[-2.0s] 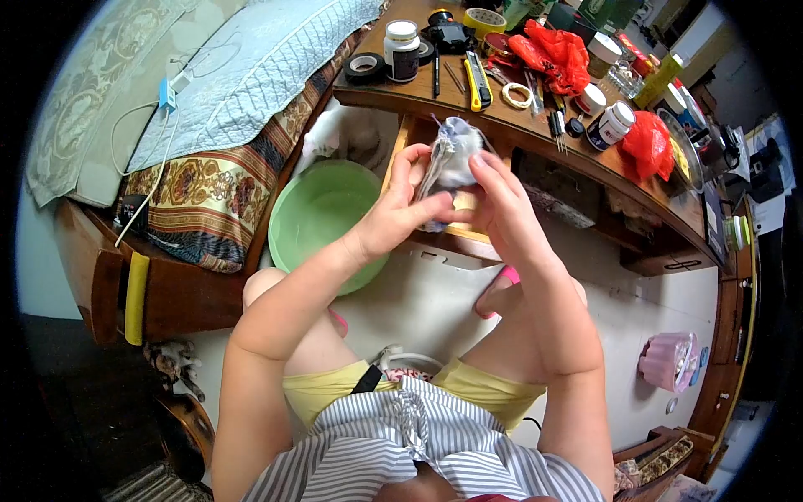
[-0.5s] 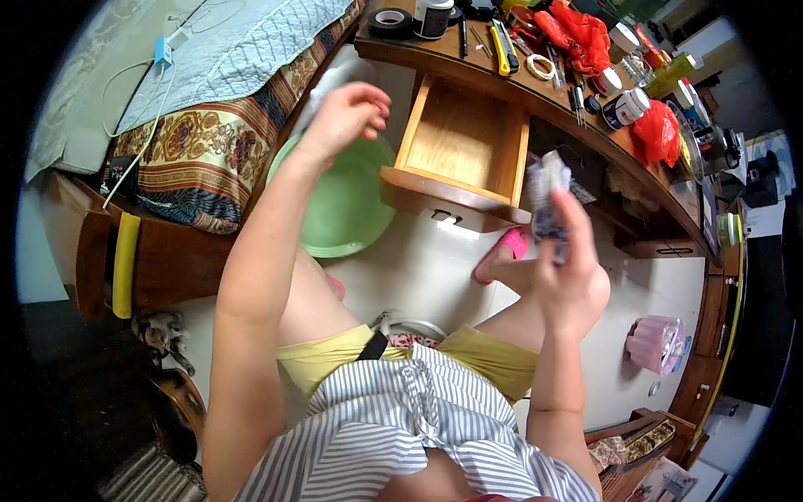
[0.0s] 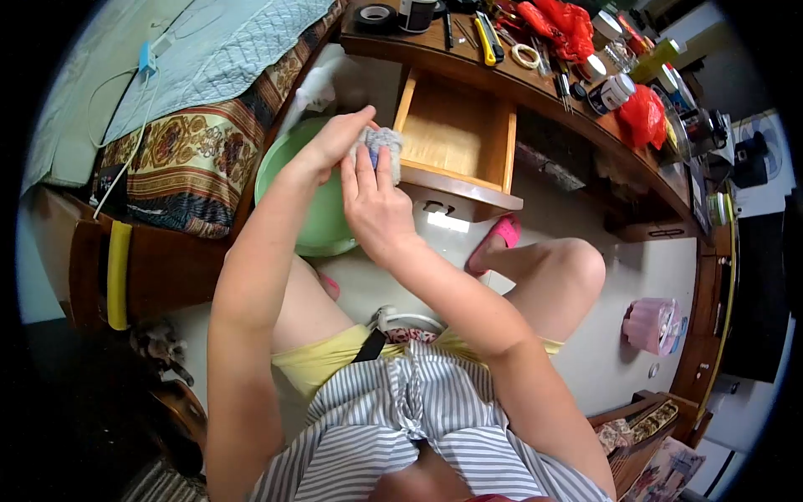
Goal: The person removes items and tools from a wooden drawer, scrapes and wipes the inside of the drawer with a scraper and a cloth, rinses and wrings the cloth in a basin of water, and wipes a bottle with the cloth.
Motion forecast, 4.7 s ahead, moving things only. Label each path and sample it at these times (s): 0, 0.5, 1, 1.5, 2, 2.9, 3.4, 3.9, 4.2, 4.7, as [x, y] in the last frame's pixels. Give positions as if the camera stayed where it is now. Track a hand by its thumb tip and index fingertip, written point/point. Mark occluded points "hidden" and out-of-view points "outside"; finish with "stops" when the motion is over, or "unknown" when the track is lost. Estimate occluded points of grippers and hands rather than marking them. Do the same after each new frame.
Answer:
grey and blue cloth: [380, 149] [465, 171] [504, 122] [419, 145] [389, 130] [501, 39] [454, 76] [468, 83] [495, 83] [461, 148]
white bottle with blue label: [417, 13] [417, 13] [417, 13] [417, 13] [417, 13] [457, 85] [414, 117] [433, 124] [417, 98] [441, 99]
gold-rimmed bottle cap: outside outside outside outside outside [433, 50] [440, 107] [459, 112] [412, 52] [442, 48]
left hand: [374, 110]/[381, 131] [402, 134]/[398, 127] [403, 192]/[392, 110] [398, 199]/[388, 147] [380, 196]/[363, 168] [487, 102]/[481, 45] [439, 137]/[429, 93] [453, 141]/[448, 90] [402, 66]/[434, 71] [416, 70]/[452, 72]
right hand: [366, 191]/[351, 152] [464, 214]/[458, 178] [520, 150]/[503, 127] [425, 170]/[412, 154] [412, 159]/[392, 147] [529, 78]/[514, 54] [478, 90]/[460, 61] [470, 76]/[466, 66] [521, 66]/[508, 52] [467, 82]/[449, 71]

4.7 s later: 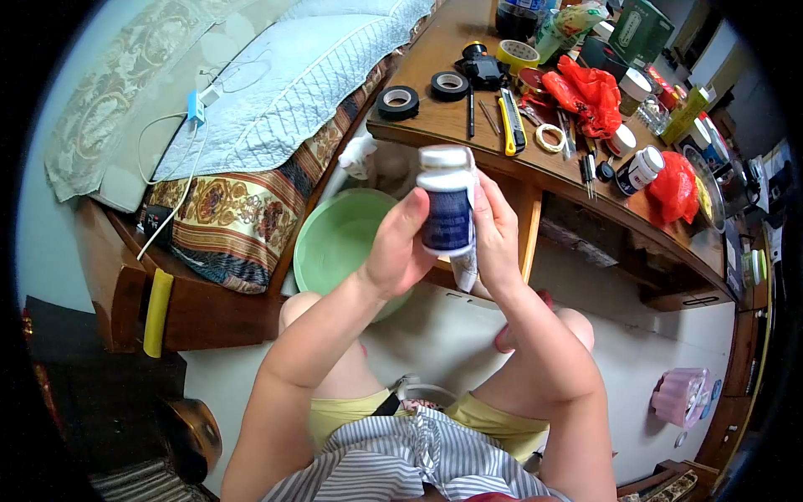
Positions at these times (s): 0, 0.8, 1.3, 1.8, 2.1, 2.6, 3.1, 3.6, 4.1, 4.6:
grey and blue cloth: [467, 257] [471, 228] [478, 196] [468, 201] [455, 212] [508, 224] [500, 221] [499, 240] [486, 214] [482, 236]
white bottle with blue label: [447, 210] [442, 199] [430, 189] [428, 191] [419, 197] [437, 211] [421, 208] [440, 233] [420, 185] [417, 187]
gold-rimmed bottle cap: [444, 158] [438, 159] [434, 151] [437, 158] [433, 165] [468, 181] [450, 176] [479, 208] [433, 167] [400, 158]
left hand: [413, 191]/[458, 181] [414, 181]/[452, 183] [443, 203]/[435, 167] [435, 213]/[425, 157] [433, 224]/[419, 167] [420, 207]/[444, 182] [399, 178]/[449, 197] [424, 195]/[464, 223] [433, 211]/[422, 159] [388, 171]/[418, 170]
right hand: [475, 189]/[460, 173] [475, 192]/[468, 174] [481, 206]/[495, 172] [470, 207]/[473, 178] [459, 226]/[461, 199] [487, 223]/[499, 203] [477, 219]/[484, 201] [478, 208]/[483, 191] [468, 214]/[478, 194] [480, 191]/[475, 185]

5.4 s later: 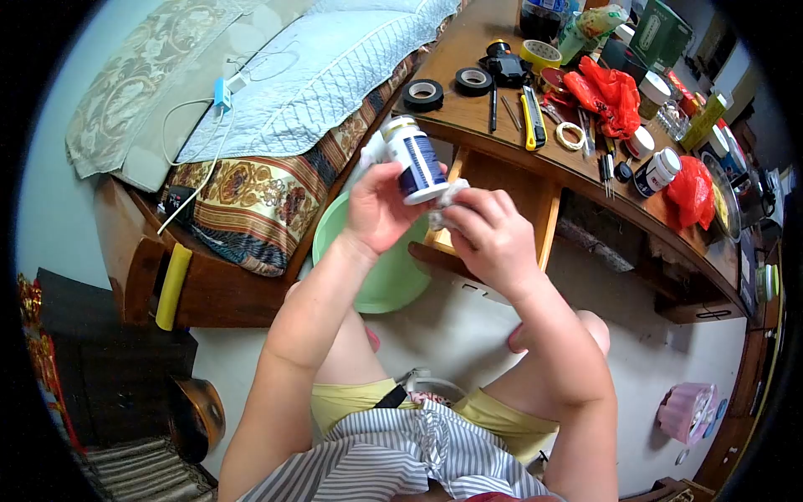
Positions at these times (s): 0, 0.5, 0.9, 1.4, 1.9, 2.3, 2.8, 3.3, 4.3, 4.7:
grey and blue cloth: [450, 201] [464, 210] [480, 215] [479, 232] [488, 222] [485, 225] stops
white bottle with blue label: [417, 164] [441, 168] [437, 180] [442, 185] [437, 181] [434, 179] [434, 180] [434, 181] [453, 188] [448, 187]
gold-rimmed bottle cap: [400, 127] [432, 137] [431, 141] [443, 147] [440, 144] [433, 143] [433, 143] [437, 142] [463, 152] [462, 151]
left hand: [392, 160]/[423, 145] [428, 183]/[442, 145] [447, 188]/[435, 152] [423, 183]/[439, 159] [419, 178]/[444, 156] [421, 179]/[425, 156] [417, 179]/[426, 155] [415, 178]/[438, 155] [445, 190]/[446, 154] [437, 187]/[443, 148]
right hand: [458, 233]/[452, 212] [464, 220]/[470, 199] [472, 197]/[477, 181] [481, 186]/[474, 180] [497, 176]/[486, 169] [491, 178]/[482, 173] stops

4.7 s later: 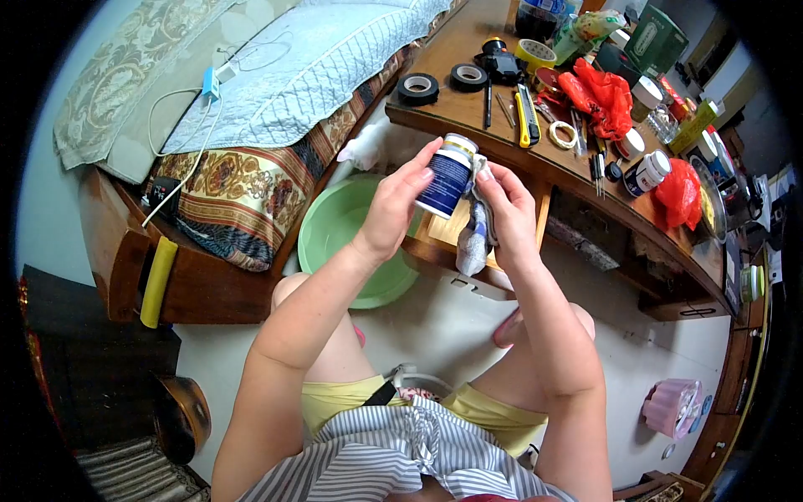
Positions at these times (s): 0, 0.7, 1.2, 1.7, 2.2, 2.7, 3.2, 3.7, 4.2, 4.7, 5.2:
grey and blue cloth: [477, 223] [475, 226] [474, 226] [503, 238] [485, 249] [484, 266] [482, 270] [486, 279] [482, 266] [476, 257] [462, 266]
white bottle with blue label: [445, 181] [446, 180] [443, 180] [438, 183] [452, 207] [441, 211] [439, 218] [442, 229] [432, 203] [426, 215] [407, 236]
gold-rimmed bottle cap: [460, 146] [458, 145] [455, 144] [465, 156] [482, 206] [471, 211] [475, 221] [482, 227] [484, 220] [469, 214] [454, 232]
left hand: [435, 180]/[440, 142] [455, 221]/[449, 143] [451, 218]/[447, 144] [434, 216]/[440, 139] [458, 218]/[457, 176] [437, 227]/[447, 188] [436, 239]/[455, 198] [439, 258]/[463, 209] [435, 234]/[449, 185] [430, 250]/[441, 200] [405, 235]/[430, 240]
right hand: [483, 173]/[475, 167] [482, 172]/[474, 167] [478, 177]/[476, 164] [485, 184]/[487, 186] [459, 216]/[501, 204] [468, 227]/[476, 191] [478, 244]/[463, 210] [481, 252]/[474, 205] [482, 244]/[477, 203] [474, 235]/[472, 194] [465, 246]/[448, 212]

